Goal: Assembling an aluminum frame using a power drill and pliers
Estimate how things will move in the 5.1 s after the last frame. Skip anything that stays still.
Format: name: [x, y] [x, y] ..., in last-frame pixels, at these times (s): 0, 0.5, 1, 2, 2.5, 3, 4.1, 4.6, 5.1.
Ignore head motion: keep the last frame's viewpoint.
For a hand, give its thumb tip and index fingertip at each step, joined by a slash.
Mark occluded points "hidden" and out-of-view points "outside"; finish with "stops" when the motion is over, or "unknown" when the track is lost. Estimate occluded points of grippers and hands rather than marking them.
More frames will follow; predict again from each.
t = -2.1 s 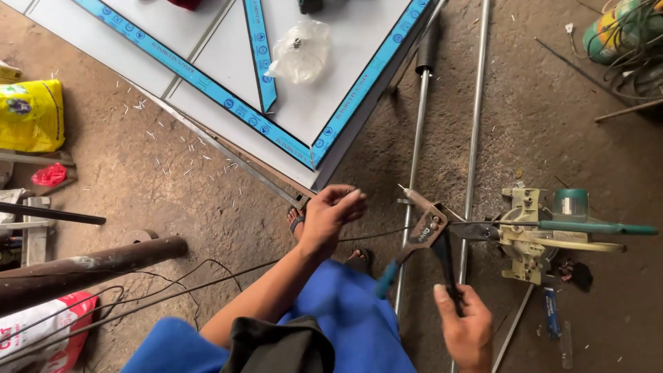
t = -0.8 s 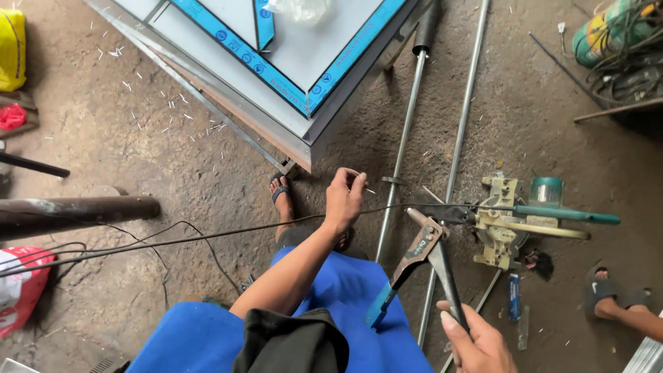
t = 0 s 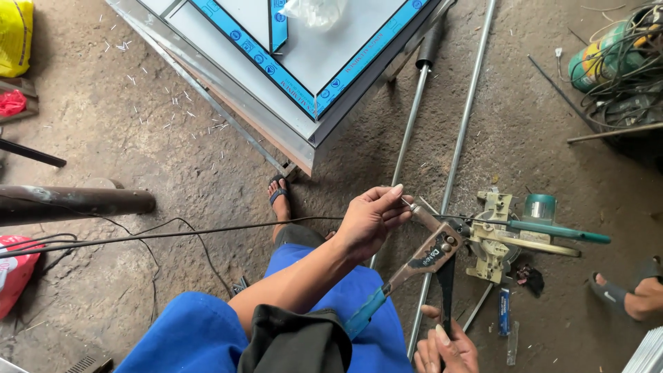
hand rivet pliers with blue and black handles: [429, 259] [424, 255] [424, 263] [340, 168] [327, 162] [322, 167] hidden hidden [339, 171]
three-sided aluminum frame with blue film: [236, 35] [236, 35] [236, 35] outside [268, 16] [276, 20] [239, 15] [231, 12] [237, 3]
left hand: [398, 188]/[397, 194] [397, 194]/[401, 200] [412, 230]/[382, 189] [357, 106]/[346, 61] [342, 103]/[348, 73] [344, 102]/[348, 79] [297, 116]/[304, 88] [299, 115]/[304, 84] [305, 119]/[323, 95]
right hand: [439, 326]/[425, 306] [430, 321]/[421, 299] [432, 352]/[419, 313] [351, 182]/[334, 166] [342, 173]/[336, 164] [337, 181]/[306, 175] unknown

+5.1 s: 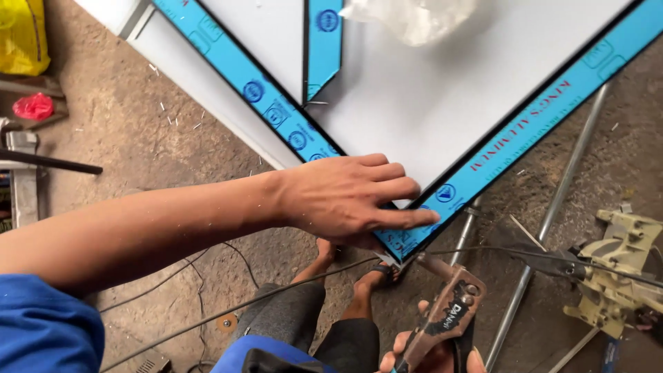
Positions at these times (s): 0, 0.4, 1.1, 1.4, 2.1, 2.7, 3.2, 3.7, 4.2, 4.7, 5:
hand rivet pliers with blue and black handles: [443, 321] [428, 328] [410, 332] [413, 333] [415, 333] [406, 329] [408, 331] [407, 328] [416, 334] [405, 334] [415, 335]
three-sided aluminum frame with blue film: [230, 64] [214, 49] [198, 3] [198, 5] [210, 16] [213, 12] [212, 12] [196, 2] outside [220, 2] outside
left hand: [389, 250]/[433, 216] [367, 273]/[446, 230] [379, 274]/[440, 232] [379, 284]/[439, 233] [387, 272]/[436, 237] [381, 269]/[436, 238] [387, 271]/[436, 239] [378, 282]/[429, 237] [377, 276]/[421, 238] [364, 282]/[441, 228] [367, 277]/[448, 232]
right hand: [473, 346]/[421, 310] [458, 360]/[394, 331] [444, 356]/[396, 307] [453, 352]/[403, 299] [402, 362]/[383, 326] [354, 326]/[370, 337] outside/[372, 354] outside/[374, 319] outside/[377, 339] [407, 371]/[368, 339] outside/[379, 331]

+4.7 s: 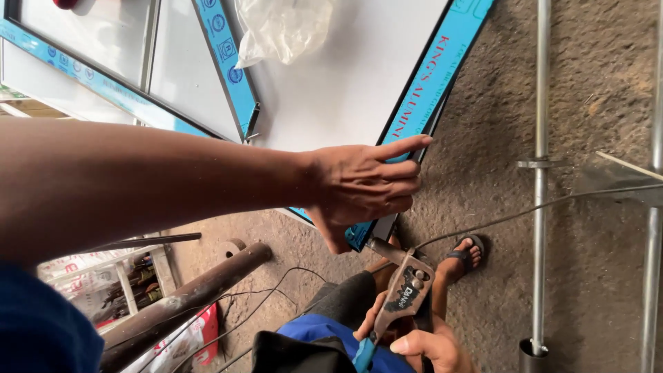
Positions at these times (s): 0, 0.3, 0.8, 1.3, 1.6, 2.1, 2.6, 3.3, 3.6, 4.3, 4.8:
hand rivet pliers with blue and black handles: [401, 300] [400, 298] [396, 301] [392, 299] [393, 299] [398, 298] [390, 306] [408, 320] outside [560, 323] [33, 55]
three-sided aluminum frame with blue film: [122, 95] [117, 90] [117, 98] [113, 99] [116, 100] [113, 99] [113, 99] [131, 132] [143, 140] [134, 138] [78, 96]
left hand: [339, 260]/[400, 189] [338, 254]/[404, 191] [339, 253]/[403, 193] [342, 258]/[398, 194] [342, 252]/[401, 191] [339, 249]/[397, 192] [341, 249]/[396, 193] [344, 260]/[393, 196] [336, 258]/[410, 192] [361, 257]/[334, 203] [356, 254]/[335, 196]
right hand: [402, 335]/[370, 313] [398, 351]/[369, 302] [382, 345]/[365, 318] [365, 316]/[363, 319] [375, 334]/[370, 290] [392, 348]/[403, 358] [442, 285]/[351, 324] [368, 337]/[362, 318] [493, 365]/[475, 342] [538, 292]/[575, 258] [280, 78]/[285, 24]

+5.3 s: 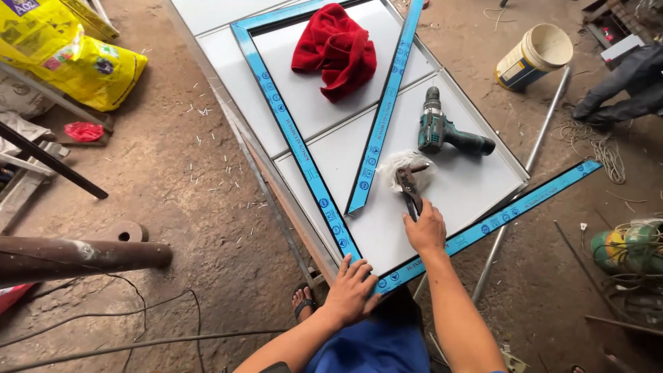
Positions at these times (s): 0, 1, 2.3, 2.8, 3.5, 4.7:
three-sided aluminum frame with blue film: [290, 130] [296, 148] [261, 142] [217, 192] [210, 192] [226, 194]
left hand: [381, 296]/[374, 280] [362, 245]/[334, 241] [340, 228]/[332, 250] [308, 263]/[307, 288] [294, 279]/[270, 290] [381, 303]/[365, 283]
right hand: [405, 214]/[423, 199] [524, 193]/[549, 205] [525, 191]/[519, 196] [490, 201]/[491, 206] [478, 220]/[475, 232] [548, 156]/[551, 152]

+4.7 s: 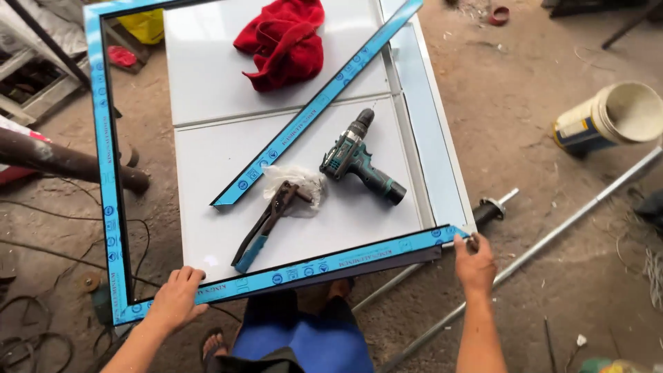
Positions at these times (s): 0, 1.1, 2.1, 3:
three-sided aluminum frame with blue film: [105, 145] [83, 148] stops
mitered aluminum strip with blue film: [319, 104] [319, 104] [323, 99] [507, 104]
left hand: [206, 307]/[201, 281] [184, 309]/[183, 286] [291, 137]/[279, 123] [463, 174]/[466, 153]
right hand: [458, 237]/[472, 235] [427, 247]/[443, 251] [440, 269]/[447, 271] [495, 227]/[494, 220]

